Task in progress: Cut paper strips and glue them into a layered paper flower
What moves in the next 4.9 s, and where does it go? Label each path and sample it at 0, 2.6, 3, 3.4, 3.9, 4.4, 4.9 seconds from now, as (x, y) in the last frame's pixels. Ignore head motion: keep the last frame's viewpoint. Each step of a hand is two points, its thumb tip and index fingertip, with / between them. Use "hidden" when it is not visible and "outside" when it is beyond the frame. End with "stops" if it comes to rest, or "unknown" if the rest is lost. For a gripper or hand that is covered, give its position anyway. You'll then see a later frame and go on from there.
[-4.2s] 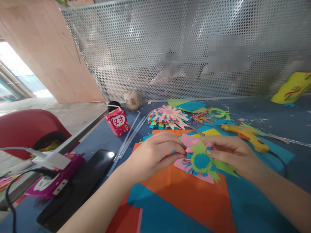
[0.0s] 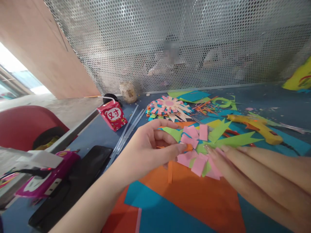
layered paper flower with blue and green center: (199, 148) hidden (193, 144) (191, 146) (192, 146) (191, 132) (195, 150)
left hand: (189, 146)/(180, 130) (169, 119)/(159, 110) (179, 128)/(170, 119) (176, 128)/(169, 121) (179, 131)/(171, 122) (170, 118)/(171, 117) (186, 142)/(182, 130)

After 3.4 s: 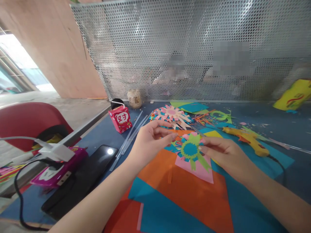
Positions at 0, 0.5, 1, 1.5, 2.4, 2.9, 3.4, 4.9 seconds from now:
layered paper flower with blue and green center: (190, 150) (190, 150) (191, 138) (193, 152) (191, 153) (190, 152) (189, 151) (187, 151)
left hand: (179, 133)/(173, 128) (181, 135)/(174, 128) (175, 125)/(175, 124) (187, 145)/(183, 136) (188, 148)/(181, 134) (187, 149)/(180, 135) (177, 129)/(177, 131) (176, 137)/(172, 130)
right hand: (196, 147)/(197, 149) (196, 148)/(198, 149) (210, 148)/(204, 147) (218, 173)/(199, 163) (217, 176)/(197, 164) (211, 175)/(196, 165) (202, 151)/(196, 153) (193, 149)/(196, 156)

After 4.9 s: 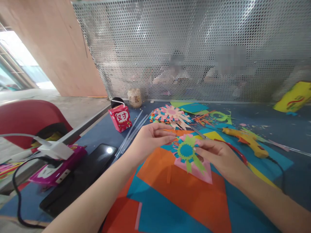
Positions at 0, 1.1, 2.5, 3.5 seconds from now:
layered paper flower with blue and green center: (186, 151) (184, 147) (190, 146) (192, 139)
left hand: (176, 137)/(172, 130) (179, 143)/(176, 132) (185, 147)/(180, 138) (172, 136)/(168, 131)
right hand: (192, 149)/(196, 156) (189, 147)/(192, 152) (207, 165)/(196, 153) (206, 142)/(198, 140)

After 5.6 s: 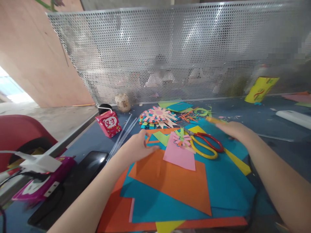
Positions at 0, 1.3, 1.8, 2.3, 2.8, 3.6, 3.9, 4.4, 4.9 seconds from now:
yellow hot glue gun: (219, 122) (196, 113) (196, 114) (197, 113) (196, 114) (189, 118) (185, 123) stops
small orange paper strip: (158, 169) hidden hidden hidden (156, 141) (156, 130) (152, 130) (151, 131) (152, 141)
left hand: (155, 148)/(149, 138) (161, 169)/(162, 142) (160, 164)/(164, 138) (158, 147)/(160, 134) (158, 138)/(159, 128) (163, 136)/(161, 131) (158, 132)/(157, 127) (160, 133)/(157, 131) (160, 144)/(159, 138)
right hand: (217, 122)/(217, 121) (196, 123)/(202, 119) (195, 124)/(202, 120) (196, 123)/(203, 119) (194, 124)/(202, 120) (188, 132)/(196, 120) (187, 136)/(194, 123) stops

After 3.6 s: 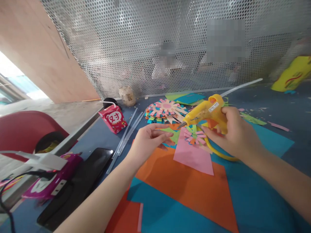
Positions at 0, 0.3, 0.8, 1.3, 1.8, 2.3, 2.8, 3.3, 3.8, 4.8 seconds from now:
yellow hot glue gun: (208, 112) (204, 118) (204, 119) (204, 117) (202, 119) (205, 120) (204, 126) stops
small orange paper strip: (165, 127) (162, 127) (161, 128) (162, 139) (161, 144) (164, 141) (160, 132) stops
left hand: (173, 133)/(170, 127) (168, 128)/(166, 123) (170, 130)/(166, 126) (170, 141)/(168, 135) (164, 140)/(164, 135) (167, 134)/(165, 128) (168, 137)/(166, 132) stops
right hand: (204, 128)/(215, 114) (203, 133)/(212, 117) (201, 134)/(214, 118) (201, 132)/(213, 117) (200, 133)/(211, 118) (201, 134)/(213, 122) (202, 138)/(210, 131) (204, 138)/(210, 132) (206, 137)/(210, 133) (207, 136)/(209, 134)

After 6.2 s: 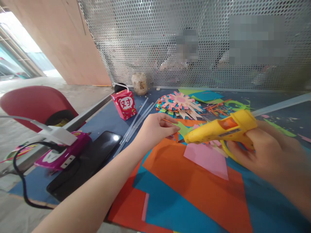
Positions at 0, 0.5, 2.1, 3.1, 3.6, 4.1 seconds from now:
layered paper flower with blue and green center: (214, 144) (214, 144) (214, 144) (218, 124) (216, 129) (225, 141)
yellow hot glue gun: (226, 128) (228, 128) (268, 118) outside stops
small orange paper strip: (171, 124) (172, 125) (177, 127) (178, 126) (186, 121) (172, 122)
left hand: (180, 128)/(177, 125) (182, 129)/(178, 125) (184, 124)/(180, 122) (183, 120)/(179, 119) (184, 119)/(178, 120) (181, 113)/(174, 114)
right hand: (230, 137)/(235, 133) (230, 139)/(232, 131) (258, 116)/(270, 126) (227, 124)/(219, 125) (220, 124)/(224, 132) (219, 143)/(215, 133)

